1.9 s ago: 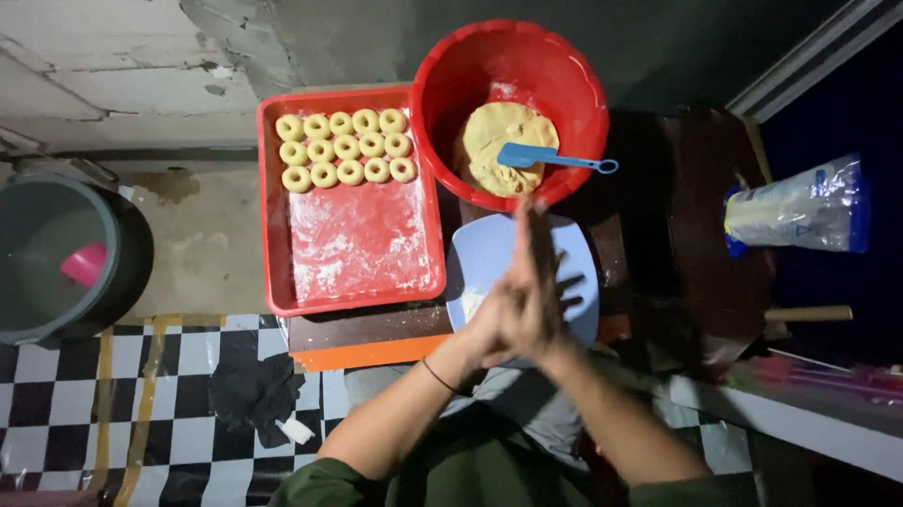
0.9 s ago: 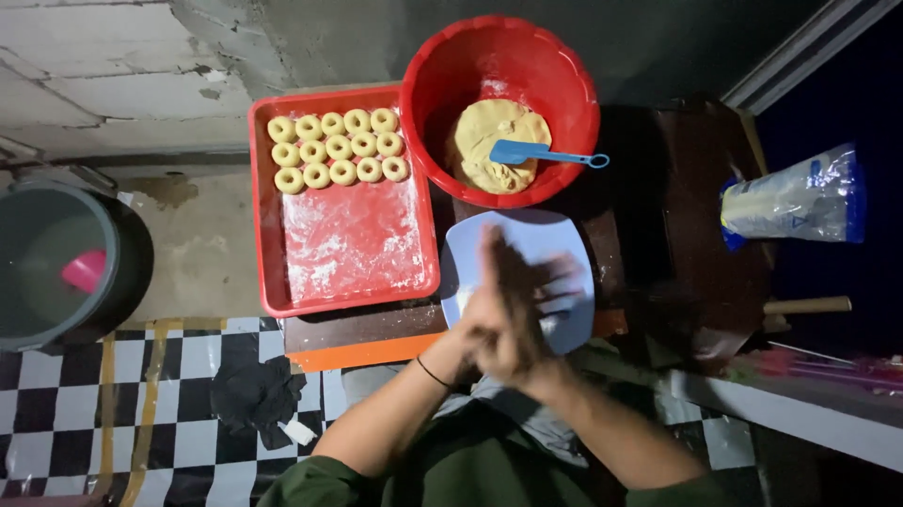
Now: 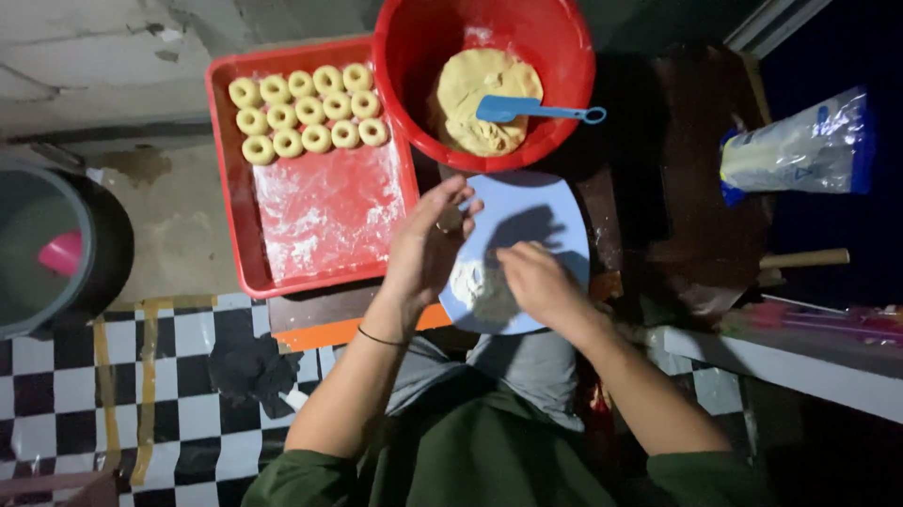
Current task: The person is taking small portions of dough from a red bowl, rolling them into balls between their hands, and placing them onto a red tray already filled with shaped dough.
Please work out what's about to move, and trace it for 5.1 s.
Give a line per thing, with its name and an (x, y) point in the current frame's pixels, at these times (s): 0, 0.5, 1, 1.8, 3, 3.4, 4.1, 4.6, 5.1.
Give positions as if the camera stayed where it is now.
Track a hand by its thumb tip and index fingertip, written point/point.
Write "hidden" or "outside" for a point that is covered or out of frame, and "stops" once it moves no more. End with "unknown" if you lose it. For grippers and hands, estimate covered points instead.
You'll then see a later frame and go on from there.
small pale dough ball: (450, 218) (457, 211) (473, 222) hidden hidden (460, 213) (509, 204) hidden hidden
left hand: (441, 193)/(462, 179) (418, 184)/(471, 173) (435, 181)/(501, 168) (487, 222)/(524, 208) (480, 232)/(504, 209) (442, 203)/(458, 187) (434, 190)/(504, 179) (466, 205)/(525, 197) (447, 205)/(502, 194)
right hand: (500, 268)/(499, 263) (506, 298)/(504, 289) (518, 269)/(506, 238) (479, 249)/(477, 198) (503, 248)/(506, 212) (477, 291)/(483, 280) (479, 266)/(473, 251) (486, 232)/(478, 183) (446, 287)/(449, 232)

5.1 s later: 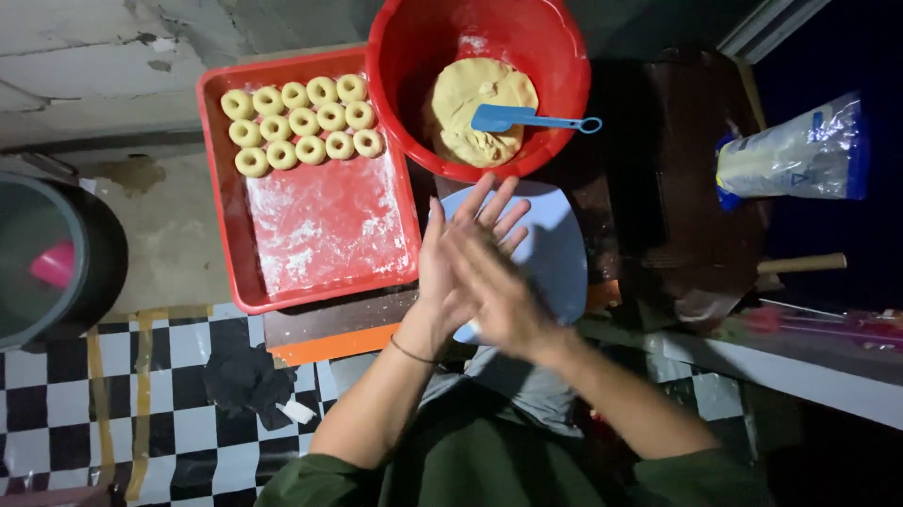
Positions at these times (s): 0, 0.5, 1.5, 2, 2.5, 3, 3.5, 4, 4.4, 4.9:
small pale dough ball: hidden hidden hidden hidden hidden (488, 239) (493, 238) (497, 237) (501, 237) (484, 272)
left hand: (442, 204)/(498, 192) (463, 223)/(498, 234) (457, 196)/(478, 212) (487, 217)/(543, 215) (448, 206)/(511, 195) (452, 204)/(509, 191) (437, 196)/(510, 175) (503, 228)/(542, 233) (482, 214)/(520, 201) (455, 206)/(520, 195)
right hand: (441, 289)/(443, 233) (467, 271)/(469, 212) (454, 275)/(449, 222) (471, 253)/(469, 202) (458, 266)/(456, 233) (476, 256)/(489, 213) (441, 294)/(437, 236) (515, 240)/(526, 183) (554, 238)/(552, 231) (485, 278)/(484, 247)

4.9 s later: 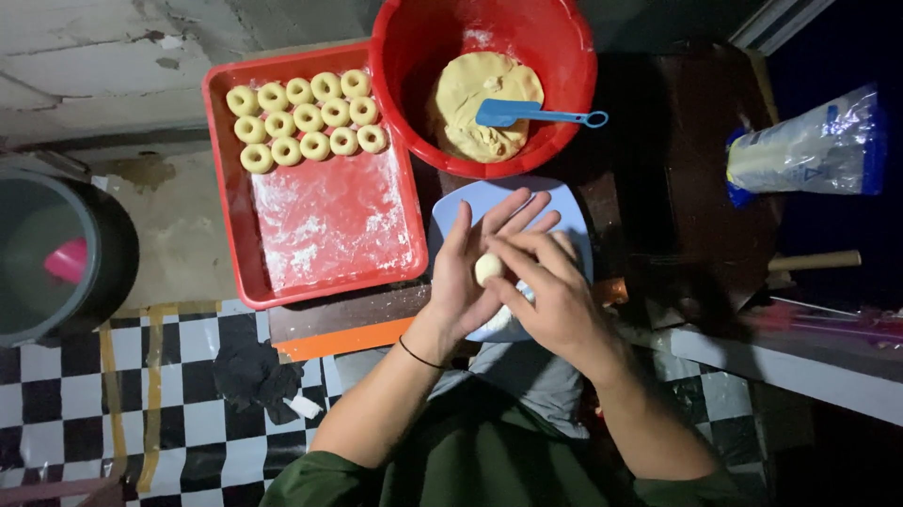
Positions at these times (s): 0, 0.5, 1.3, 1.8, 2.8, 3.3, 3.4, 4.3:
small pale dough ball: (488, 269) (499, 268) (495, 259) (493, 267) (579, 250) (533, 258) (524, 253) (519, 251)
left hand: (459, 203)/(524, 191) (470, 211)/(530, 196) (461, 188)/(522, 161) (446, 189)/(516, 158) (407, 210)/(494, 183) (531, 275)/(529, 241) (522, 267)/(521, 243) (512, 259)/(509, 248)
right hand: (489, 275)/(488, 243) (487, 267)/(490, 194) (552, 261)/(552, 217) (538, 248)/(535, 216) (590, 266)/(591, 224) (536, 272)/(548, 228) (529, 275)/(542, 232) (525, 256)/(525, 240)

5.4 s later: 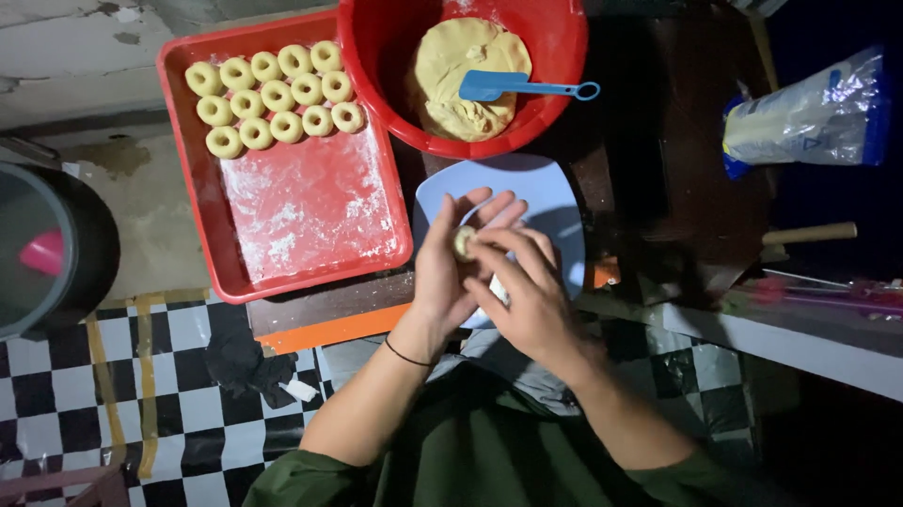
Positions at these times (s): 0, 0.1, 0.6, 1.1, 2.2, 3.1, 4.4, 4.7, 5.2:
small pale dough ball: (466, 244) (460, 244) hidden hidden hidden hidden (527, 283) (525, 276) (521, 265)
left hand: (444, 199)/(489, 191) (435, 197)/(486, 186) (456, 217)/(505, 189) (511, 198)/(516, 190) (492, 202)/(503, 162) (512, 211)/(505, 150) (511, 208)/(508, 142) (517, 211)/(514, 148) (505, 189)/(500, 135)
right hand: (469, 270)/(472, 244) (475, 265)/(479, 235) (459, 295)/(476, 192) (501, 322)/(484, 170) (542, 319)/(521, 164) (522, 237)/(531, 177) (627, 313)/(581, 141) (602, 269)/(569, 125) (582, 286)/(550, 140)

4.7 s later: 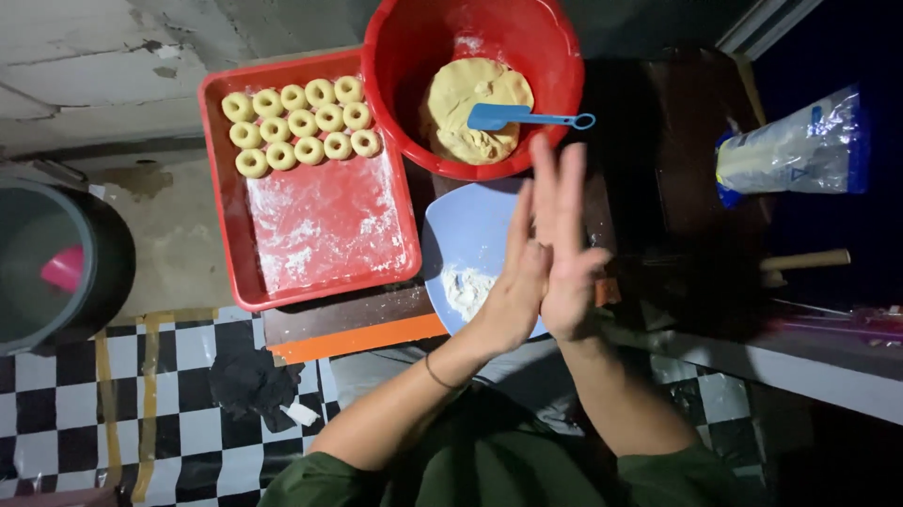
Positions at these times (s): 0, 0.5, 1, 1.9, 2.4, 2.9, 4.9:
left hand: (522, 223)/(520, 170) (511, 203)/(508, 157) (501, 197)/(512, 155) (522, 230)/(515, 175) (512, 206)/(503, 148) (504, 208)/(507, 154) (480, 250)/(510, 230)
right hand: (598, 270)/(569, 146) (580, 287)/(552, 159) (559, 325)/(553, 185) (577, 278)/(560, 161) (595, 274)/(560, 148) (568, 296)/(540, 182) (453, 318)/(455, 217)

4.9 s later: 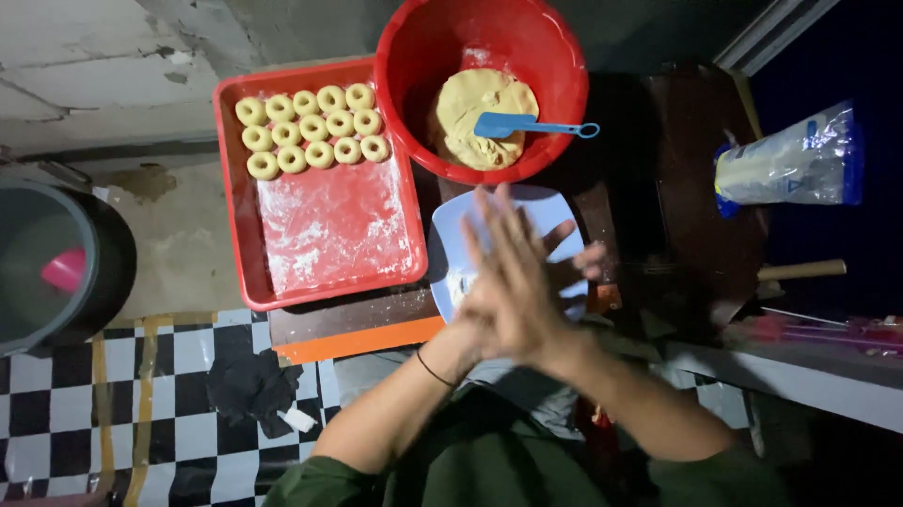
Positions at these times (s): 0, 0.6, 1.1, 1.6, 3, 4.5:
left hand: (481, 256)/(511, 236) (486, 235)/(539, 215) (466, 254)/(499, 224) (465, 260)/(501, 215) (460, 212)/(514, 198) (480, 215)/(536, 210)
right hand: (456, 319)/(458, 221) (437, 349)/(438, 264) (445, 327)/(441, 250) (451, 305)/(460, 211) (484, 288)/(483, 250) (487, 270)/(489, 266)

